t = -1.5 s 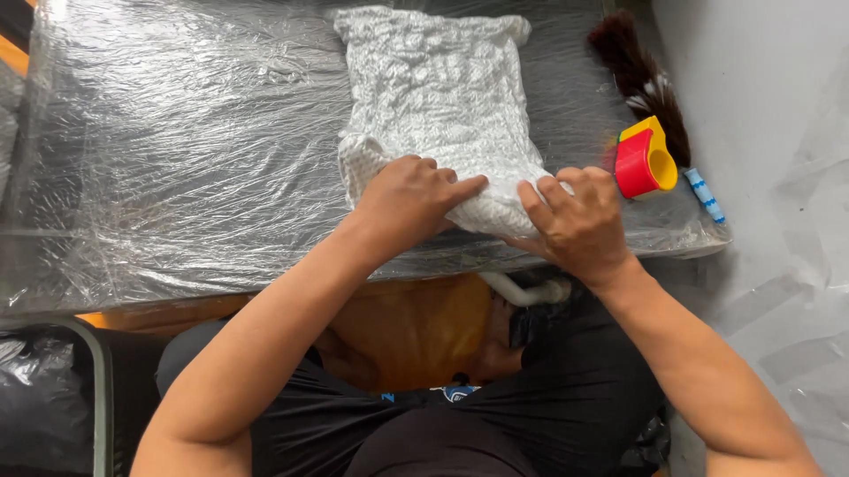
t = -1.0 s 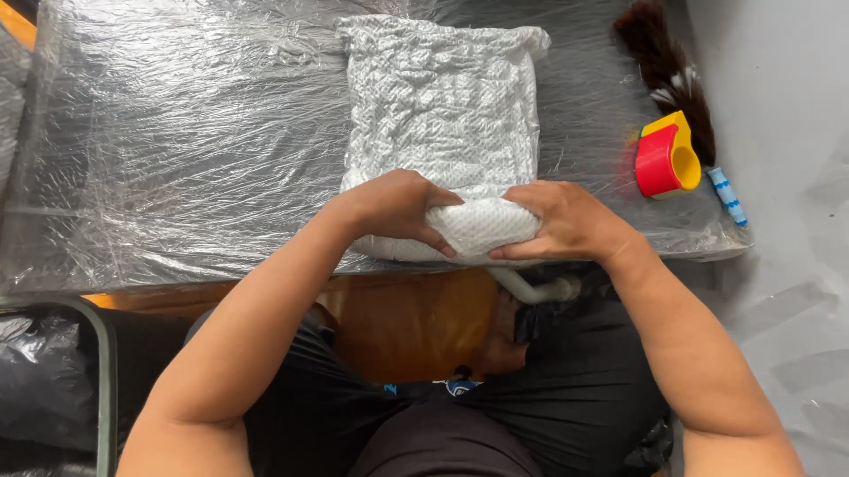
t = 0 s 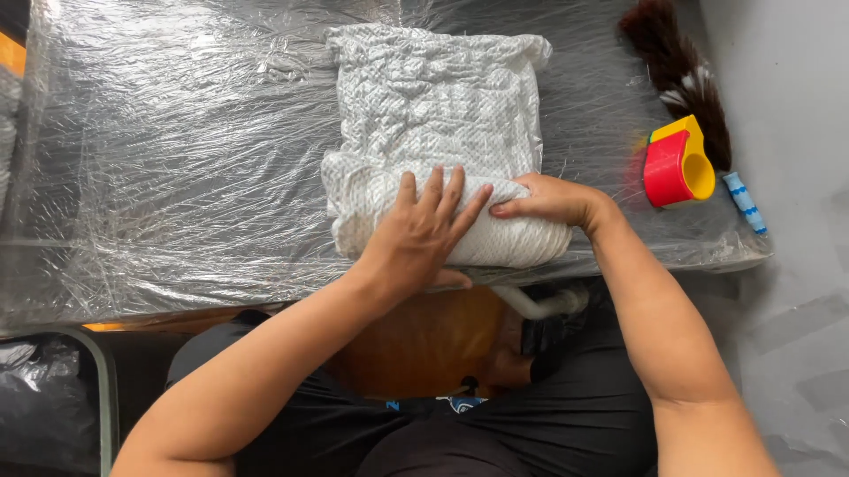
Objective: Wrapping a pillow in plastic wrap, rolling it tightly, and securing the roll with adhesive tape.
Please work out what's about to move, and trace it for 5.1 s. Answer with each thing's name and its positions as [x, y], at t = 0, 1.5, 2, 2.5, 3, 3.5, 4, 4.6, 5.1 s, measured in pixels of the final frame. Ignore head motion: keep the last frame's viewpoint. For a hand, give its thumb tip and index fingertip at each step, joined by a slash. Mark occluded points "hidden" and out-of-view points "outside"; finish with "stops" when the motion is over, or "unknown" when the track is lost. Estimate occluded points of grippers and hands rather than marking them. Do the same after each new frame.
white pillow in clear plastic: [442, 148] [442, 114] [435, 95] [436, 72] [440, 66] [447, 57] [446, 35] [442, 57] [445, 83]
left hand: [462, 282]/[484, 187] [467, 176]/[454, 138] [435, 189]/[440, 83] [433, 127]/[433, 64] [438, 74]/[429, 26] [448, 29]/outside outside [448, 3]/outside [449, 121]/[423, 24]
right hand: [495, 221]/[491, 218] [506, 191]/[499, 148] [503, 153]/[484, 122] [482, 76]/[501, 23] [458, 82]/[471, 24] outside/[486, 19] outside outside/[471, 9] [460, 106]/[488, 42]

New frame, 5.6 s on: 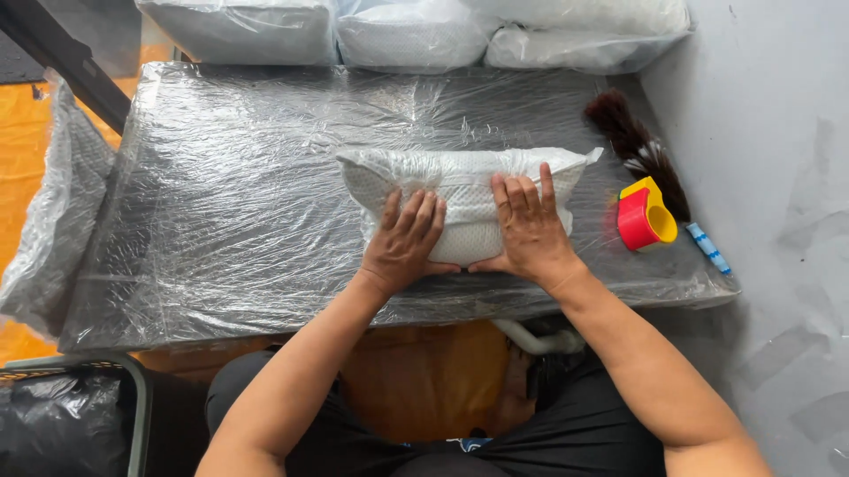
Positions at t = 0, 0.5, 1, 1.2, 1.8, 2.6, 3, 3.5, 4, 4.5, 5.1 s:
white pillow in clear plastic: [464, 204] [469, 210] [470, 213] [470, 214] [474, 180] [466, 189] [467, 191] [475, 192] [478, 189] [475, 189] [476, 195]
red and yellow tape dispenser with tape roll: [645, 216] [645, 216] [645, 216] [645, 216] [645, 216] [645, 216] [645, 216] [645, 216] [654, 194] [679, 193] [683, 111]
left hand: [464, 266]/[444, 200] [444, 278]/[458, 195] [451, 270]/[460, 186] [451, 273]/[457, 205] [454, 219]/[464, 175] [441, 218]/[462, 196] [446, 224]/[471, 206] [453, 225]/[480, 207] [454, 222]/[481, 202] [451, 221]/[479, 201] [438, 226]/[475, 206]
right hand: [468, 267]/[496, 173] [470, 271]/[491, 198] [466, 262]/[493, 206] [464, 261]/[492, 214] [477, 218]/[498, 187] [482, 244]/[507, 189] [485, 246]/[514, 202] [482, 250]/[532, 193] [638, 203]/[677, 195] [697, 178]/[699, 187] [737, 70]/[715, 81]

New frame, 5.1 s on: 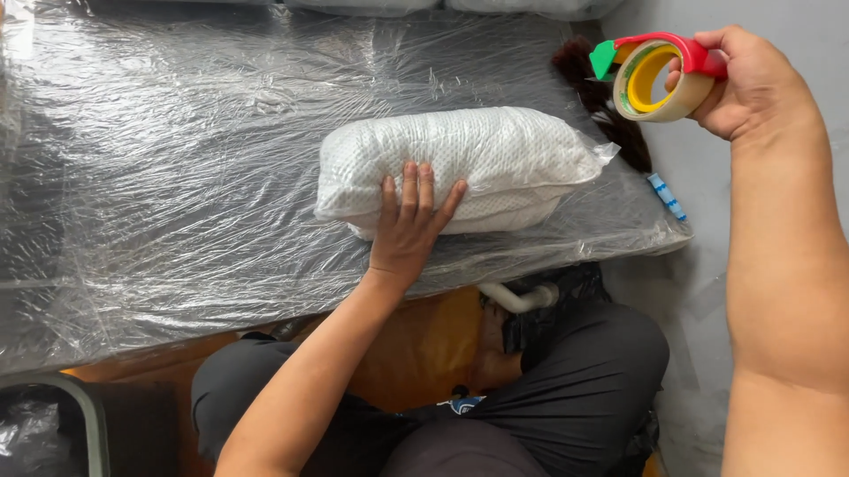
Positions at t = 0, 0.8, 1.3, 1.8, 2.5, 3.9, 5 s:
red and yellow tape dispenser with tape roll: [657, 77] [511, 98] [491, 134] [484, 142] [530, 144] [471, 129] [479, 169]
left hand: [416, 204]/[460, 181] [424, 207]/[462, 182] [431, 205]/[463, 180] [432, 204]/[443, 168] [432, 185]/[441, 147] stops
right hand: [711, 35]/[686, 46] [540, 50]/[527, 62] [514, 94]/[503, 111] [505, 116]/[492, 127] [581, 118]/[553, 128] [483, 99]/[473, 115] [475, 177]/[477, 179]

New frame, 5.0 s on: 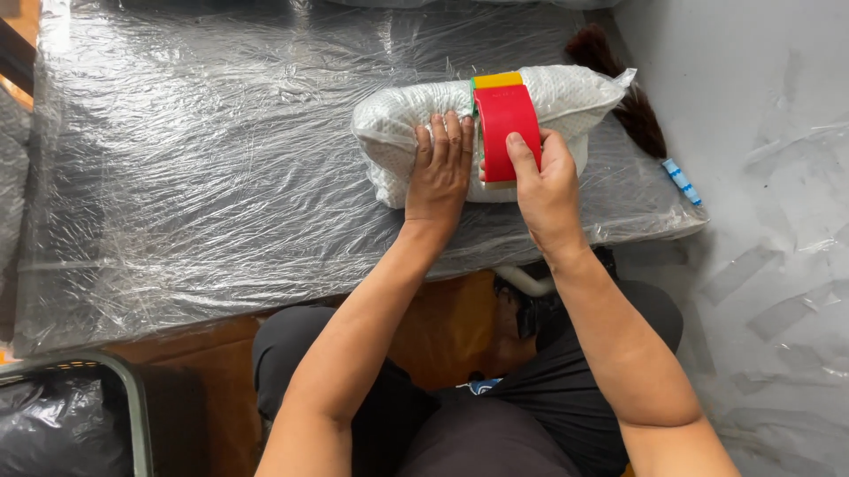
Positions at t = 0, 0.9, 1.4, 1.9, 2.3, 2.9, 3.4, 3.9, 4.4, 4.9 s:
white pillow in clear plastic: [483, 135] [503, 132] [507, 133] [517, 168] [512, 167] [511, 175] [508, 181] [511, 186] [512, 183] [506, 164]
red and yellow tape dispenser with tape roll: [505, 129] [554, 245] [541, 273] [529, 310] [529, 328] [525, 311] [519, 308] [518, 300] [500, 333] [532, 332]
left hand: [458, 155]/[467, 118] [466, 187]/[474, 102] [482, 195]/[482, 98] [484, 223]/[491, 146] [478, 241]/[487, 145] [476, 263]/[490, 162] [504, 263]/[492, 173] [511, 243]/[491, 187] [495, 255]/[494, 176] [505, 238]/[485, 131]
right hand: [504, 133]/[504, 138] [564, 269]/[554, 263] [548, 301]/[544, 288] [537, 339]/[528, 330] [541, 368]/[532, 355] [528, 335]/[523, 346] [520, 324]/[515, 340] [516, 303]/[511, 324] [511, 327]/[500, 338] [554, 328]/[540, 336]

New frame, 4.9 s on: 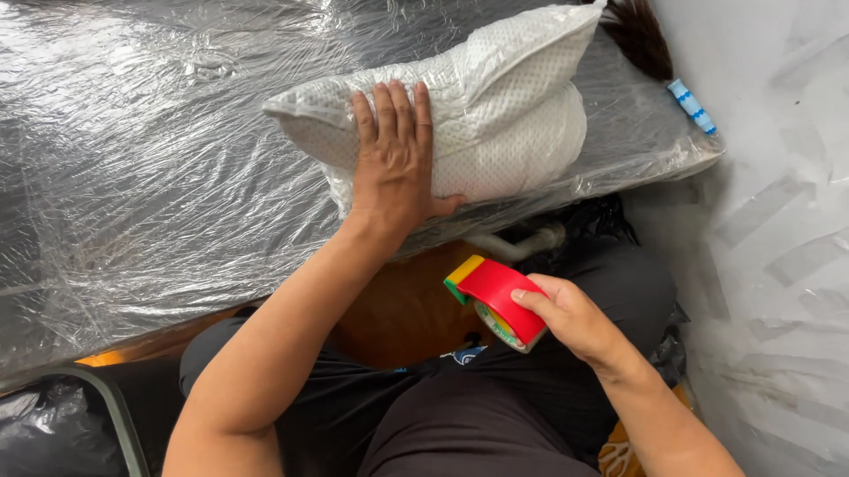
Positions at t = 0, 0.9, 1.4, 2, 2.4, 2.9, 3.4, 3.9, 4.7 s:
white pillow in clear plastic: [448, 119] [448, 125] [447, 124] [440, 143] [440, 143] [439, 148] [438, 151] [438, 155] [444, 144]
red and yellow tape dispenser with tape roll: [499, 302] [482, 253] [477, 243] [549, 137] [412, 46] outside [571, 10] [600, 16] [689, 23]
left hand: [463, 203]/[413, 85] [427, 219]/[423, 108] [418, 221]/[419, 105] [454, 217]/[413, 125] [444, 220]/[415, 136] [455, 229]/[414, 136] [527, 202]/[514, 69] [526, 214]/[544, 124] [535, 196]/[544, 110]
right hand: [521, 296]/[508, 305] [483, 218]/[477, 240] [484, 202]/[475, 223] [613, 139]/[564, 113] [421, 7]/[404, 22] outside [628, 3]/outside [661, 10]/outside outside

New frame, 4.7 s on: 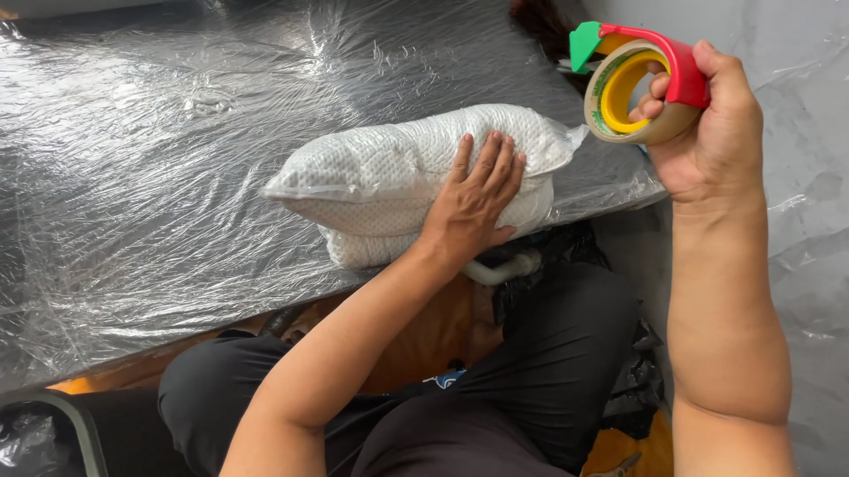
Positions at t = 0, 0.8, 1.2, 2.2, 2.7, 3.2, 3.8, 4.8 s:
red and yellow tape dispenser with tape roll: [639, 83] [651, 106] [613, 87] [555, 111] [583, 102] [532, 126] [534, 130] [531, 142]
left hand: [513, 229]/[519, 152] [513, 232]/[518, 151] [509, 231]/[519, 154] [511, 235]/[522, 158] [513, 231]/[521, 151] [512, 231]/[517, 154] [515, 232]/[498, 152] [509, 228]/[493, 140]
right hand: [710, 51]/[684, 57] [696, 92]/[673, 89] [675, 34]/[654, 42] [598, 64]/[579, 65] [637, 58]/[612, 61] [564, 80]/[546, 94] [567, 82]/[551, 102] [558, 111]/[548, 127]

